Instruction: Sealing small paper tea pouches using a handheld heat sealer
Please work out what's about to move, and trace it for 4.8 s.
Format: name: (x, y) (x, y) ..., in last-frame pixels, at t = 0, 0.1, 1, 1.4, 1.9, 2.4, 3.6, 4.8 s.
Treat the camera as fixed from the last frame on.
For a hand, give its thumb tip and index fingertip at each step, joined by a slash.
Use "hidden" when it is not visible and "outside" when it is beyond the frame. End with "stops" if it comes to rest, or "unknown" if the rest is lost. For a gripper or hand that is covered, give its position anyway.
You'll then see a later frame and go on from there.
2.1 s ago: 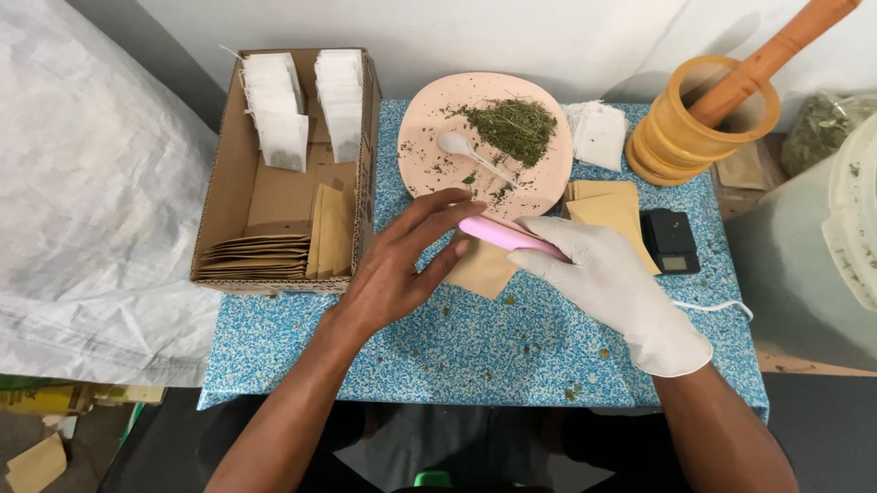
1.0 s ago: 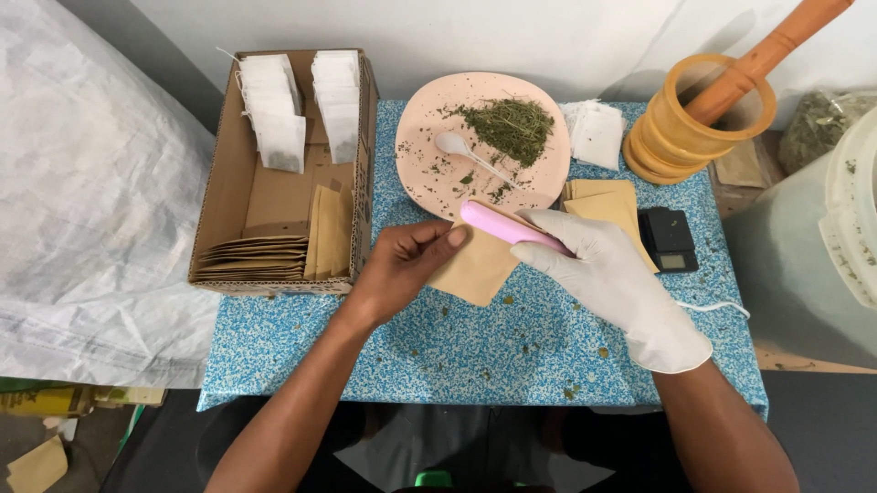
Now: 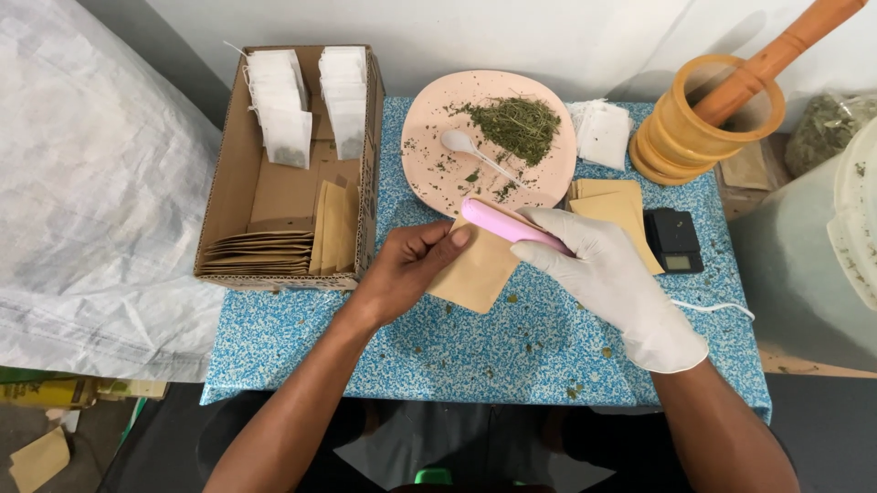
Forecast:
right hand: (517, 252)/(517, 217) (517, 251)/(516, 217) (510, 246)/(511, 209) (510, 245)/(510, 208) (512, 239)/(511, 210) (511, 236)/(509, 208) (507, 237)/(505, 211) (503, 244)/(503, 210)

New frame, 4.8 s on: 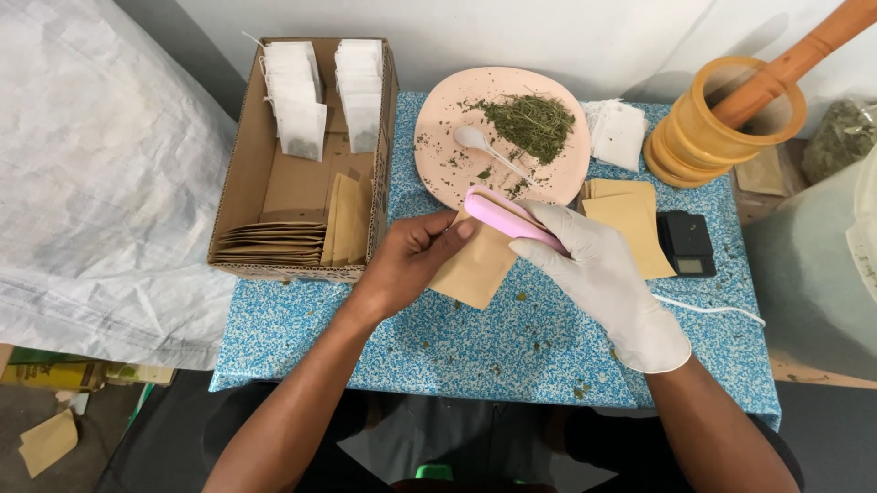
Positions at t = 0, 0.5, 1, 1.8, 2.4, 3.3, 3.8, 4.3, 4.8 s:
pink handheld heat sealer: (514, 222) (514, 221) (523, 216) (547, 214) (510, 252) stops
brown paper pouch: (480, 256) (478, 256) (475, 244) (443, 212) (261, 167) (335, 196) (345, 199) (350, 205) (337, 218)
left hand: (468, 229)/(484, 235) (469, 226)/(485, 237) (459, 222)/(474, 231) (419, 196)/(434, 176) (231, 147)/(261, 156) (322, 186)/(318, 147) (335, 204)/(329, 163) (344, 210)/(342, 166) (329, 219)/(347, 157)
right hand: (516, 241)/(517, 206) (514, 241)/(515, 202) (516, 239)/(523, 185) (541, 244)/(550, 197) (501, 278)/(516, 246) (497, 278)/(512, 231) stops

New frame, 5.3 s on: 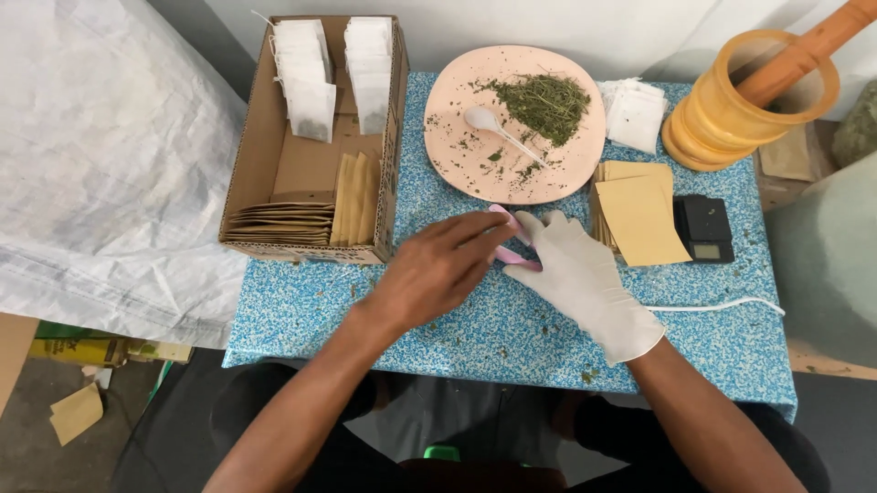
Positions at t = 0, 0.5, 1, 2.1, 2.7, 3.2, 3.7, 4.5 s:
white tea bag with string: (312, 111) (312, 111) (312, 111) (312, 111) (312, 111) (317, 109) (316, 116) (293, 96)
left hand: (487, 255)/(514, 232) (487, 240)/(494, 223) (473, 231)/(471, 201) (462, 228)/(463, 210) (362, 186)/(370, 177) (313, 107)/(330, 68) (316, 95)/(322, 84) (292, 70)/(290, 69)

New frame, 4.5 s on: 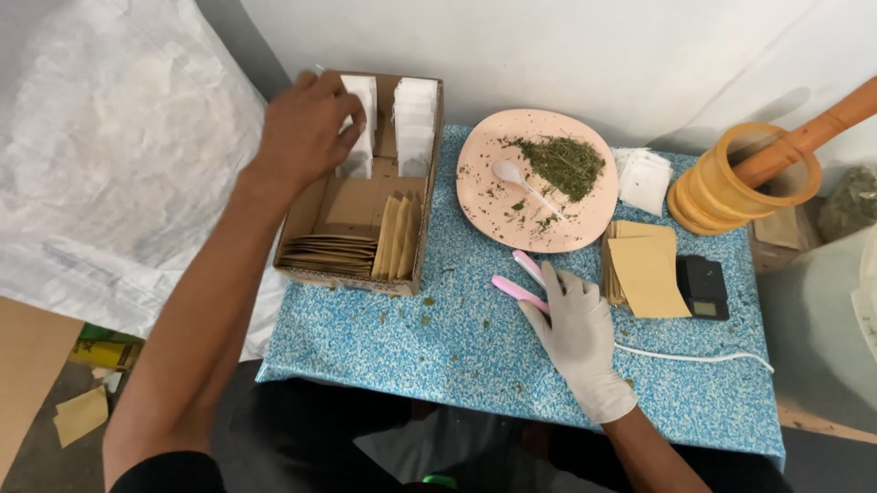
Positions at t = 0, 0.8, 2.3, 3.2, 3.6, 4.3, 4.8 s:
pink handheld heat sealer: (526, 283) (571, 281) (594, 265) (596, 265) (589, 268) (586, 307) (555, 304)
white tea bag with string: (352, 144) (480, 303) (556, 312) (555, 307) (548, 311) (527, 305) (530, 313)
left hand: (354, 123)/(353, 122) (486, 285)/(506, 263) (497, 300)/(503, 255) (547, 339)/(537, 279) (530, 322)/(526, 264) (502, 309)/(521, 254) (511, 313)/(540, 261)
right hand: (522, 299)/(548, 265) (565, 295)/(577, 265) (570, 290)/(571, 278) (571, 290)/(571, 278) (570, 293)/(571, 282) (569, 328)/(572, 284) (545, 322)/(542, 294)

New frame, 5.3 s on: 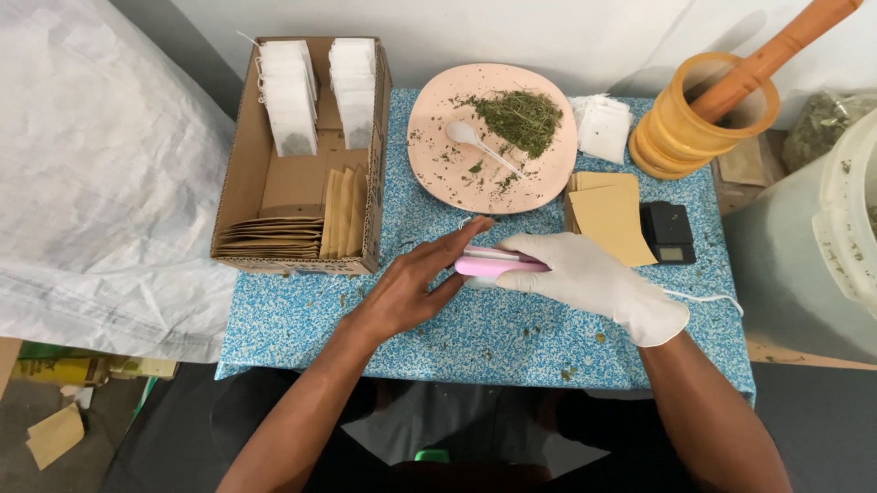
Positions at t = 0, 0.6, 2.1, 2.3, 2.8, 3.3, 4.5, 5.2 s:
left hand: (466, 276)/(486, 216) (457, 271)/(481, 209) (458, 273)/(473, 211) (458, 282)/(463, 205) (458, 262)/(429, 238) (475, 270)/(477, 250) (464, 256)/(472, 257) (464, 256)/(471, 254)
right hand: (492, 283)/(494, 259) (488, 275)/(486, 255) (489, 278)/(486, 262) (486, 278)/(487, 255) (488, 270)/(486, 245) (485, 275)/(482, 256) (510, 278)/(487, 241) (503, 275)/(478, 239)

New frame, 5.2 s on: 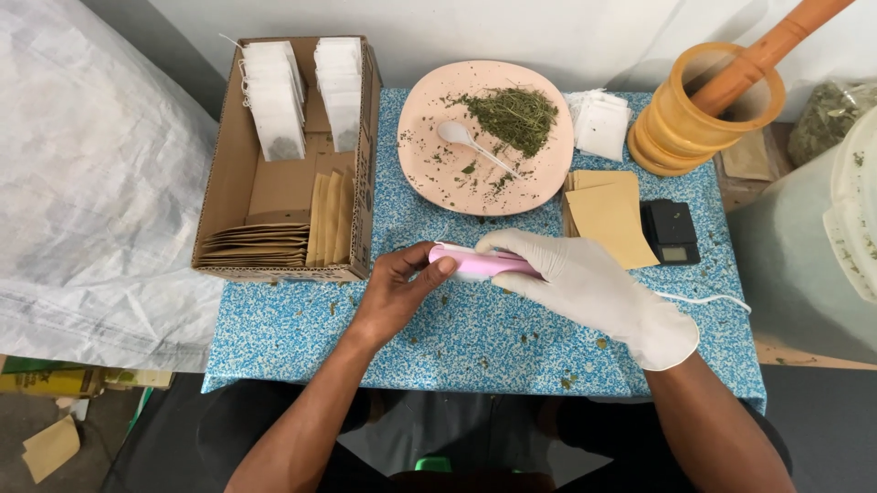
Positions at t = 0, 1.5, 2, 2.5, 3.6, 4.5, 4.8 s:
pink handheld heat sealer: (482, 263) (479, 260) (477, 258) (477, 259) (483, 253) (494, 237) (495, 237)
left hand: (453, 260)/(462, 258) (456, 263)/(460, 253) (446, 258)/(456, 247) (447, 258)/(457, 247) (461, 270)/(465, 252) (468, 276)/(469, 267) (473, 273)/(477, 266)
right hand: (494, 280)/(467, 242) (484, 277)/(434, 251) (503, 275)/(476, 220) (501, 274)/(462, 229) (481, 265)/(474, 236) (491, 253)/(485, 237) (493, 251)/(487, 234)

